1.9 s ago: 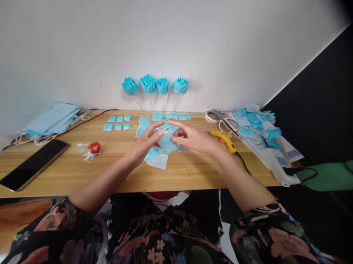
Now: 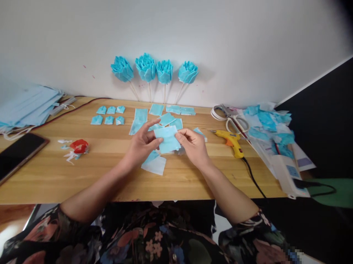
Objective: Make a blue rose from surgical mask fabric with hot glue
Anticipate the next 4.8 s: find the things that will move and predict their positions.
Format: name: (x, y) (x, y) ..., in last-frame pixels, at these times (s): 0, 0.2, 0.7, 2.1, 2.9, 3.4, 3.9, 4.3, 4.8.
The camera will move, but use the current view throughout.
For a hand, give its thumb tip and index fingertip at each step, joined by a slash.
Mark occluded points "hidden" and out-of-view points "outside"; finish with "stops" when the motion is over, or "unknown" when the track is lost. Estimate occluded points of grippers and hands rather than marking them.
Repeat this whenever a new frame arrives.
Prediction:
blue and white mask fabric square: (167, 139) (168, 136) (174, 132) (163, 139) (158, 135) (161, 134) stops
left hand: (164, 139)/(161, 120) (163, 136)/(160, 120) (166, 143)/(166, 132) (167, 141)/(164, 143) (162, 135)/(163, 134) (161, 133)/(164, 137) (166, 140)/(163, 141) stops
right hand: (175, 134)/(176, 140) (177, 132)/(176, 138) (181, 127)/(181, 135) (171, 138)/(172, 140) (170, 141)/(165, 141) (171, 139)/(170, 141) (172, 138)/(171, 140) (170, 138)/(171, 130) (172, 137)/(170, 124)

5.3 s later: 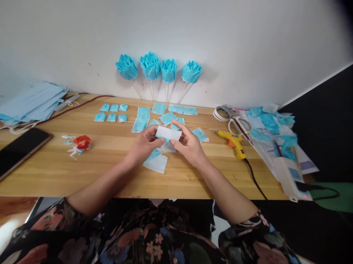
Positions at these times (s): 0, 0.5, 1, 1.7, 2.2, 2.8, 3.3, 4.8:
blue and white mask fabric square: (168, 134) (170, 133) (163, 128) (160, 126) (163, 129) (164, 129) (167, 133) (168, 142)
left hand: (167, 140)/(166, 132) (170, 137)/(168, 142) (163, 131)/(161, 137) (160, 130)/(157, 140) (163, 134)/(161, 143) (169, 137)/(164, 139) (168, 140)/(160, 143) (167, 138)/(163, 147)
right hand: (171, 141)/(171, 120) (171, 139)/(171, 121) (178, 139)/(172, 123) (167, 135)/(163, 137) (169, 136)/(169, 135) (169, 135)/(167, 120) (169, 137)/(165, 123) (170, 137)/(169, 136)

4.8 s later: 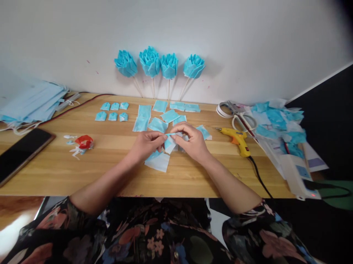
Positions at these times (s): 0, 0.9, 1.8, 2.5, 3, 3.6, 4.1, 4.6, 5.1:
blue and white mask fabric square: (170, 141) (169, 138) (170, 137) (167, 132) (165, 131) (169, 129) (169, 131) (171, 133) (176, 128)
left hand: (169, 137)/(165, 146) (166, 133)/(164, 141) (168, 133)/(166, 142) (165, 128)/(162, 134) (165, 128)/(163, 134) (166, 129)/(167, 134) (165, 130)/(163, 138) (167, 131)/(165, 139) (157, 123)/(160, 129)
right hand: (172, 135)/(171, 135) (175, 135)/(169, 128) (171, 134)/(172, 137) (175, 133)/(174, 126) (167, 137)/(167, 138) (174, 133)/(172, 135) (174, 128)/(173, 134) (171, 133)/(180, 139) (178, 129)/(184, 136)

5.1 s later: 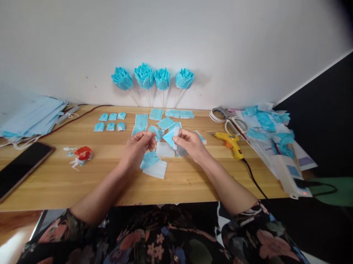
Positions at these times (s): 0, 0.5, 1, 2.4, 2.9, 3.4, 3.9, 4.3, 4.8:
blue and white mask fabric square: (172, 136) (170, 141) (175, 133) (164, 128) (164, 130) (165, 132) stops
yellow hot glue gun: (230, 142) (230, 142) (230, 142) (226, 124) (196, 123) (191, 127) stops
left hand: (153, 132)/(156, 138) (168, 145)/(165, 146) (173, 139)/(168, 141) (164, 131)/(157, 139) (164, 132)/(157, 140) (165, 135)/(159, 141) stops
right hand: (173, 137)/(179, 143) (170, 143)/(178, 147) (176, 136)/(180, 139) (224, 131)/(219, 133) (197, 130)/(189, 137) (194, 131)/(187, 142) (192, 132)/(189, 142) stops

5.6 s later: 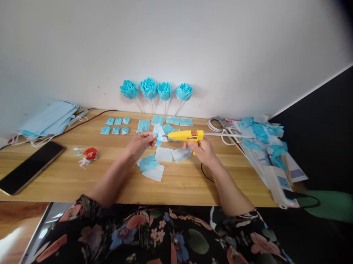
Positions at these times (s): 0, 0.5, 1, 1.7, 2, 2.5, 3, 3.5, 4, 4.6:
yellow hot glue gun: (186, 136) (185, 138) (183, 139) (188, 135) (188, 134) (188, 134) (189, 133) (204, 126) (220, 144) (222, 149)
right hand: (187, 141)/(184, 148) (186, 142)/(186, 151) (183, 144)/(186, 151) (190, 139)/(183, 148) (190, 137)/(185, 147) (190, 137)/(185, 147) (192, 135)/(185, 146) (207, 124)/(199, 127) (223, 144)/(219, 147) (196, 160)/(199, 145)

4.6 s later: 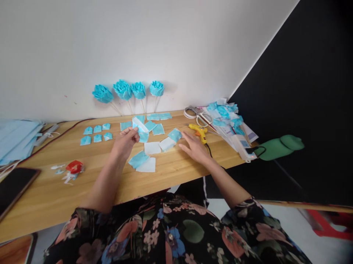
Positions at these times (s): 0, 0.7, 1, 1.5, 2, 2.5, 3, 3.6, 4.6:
blue and white mask fabric square: (140, 130) (143, 129) (145, 129) (147, 129) (150, 130) stops
left hand: (140, 128)/(135, 135) (141, 128)/(137, 136) (144, 129)/(140, 136) (146, 129)/(144, 138) (150, 132)/(147, 139) (150, 132)/(147, 140) (149, 131)/(146, 139) (151, 133)/(149, 138) (148, 133)/(145, 139)
right hand: (181, 145)/(181, 133) (174, 136)/(170, 133) (163, 125)/(159, 122) (153, 134)/(148, 128) (149, 136)/(157, 138) (153, 134)/(158, 139) (160, 126)/(154, 130) (155, 132)/(158, 135) (153, 135)/(149, 124)

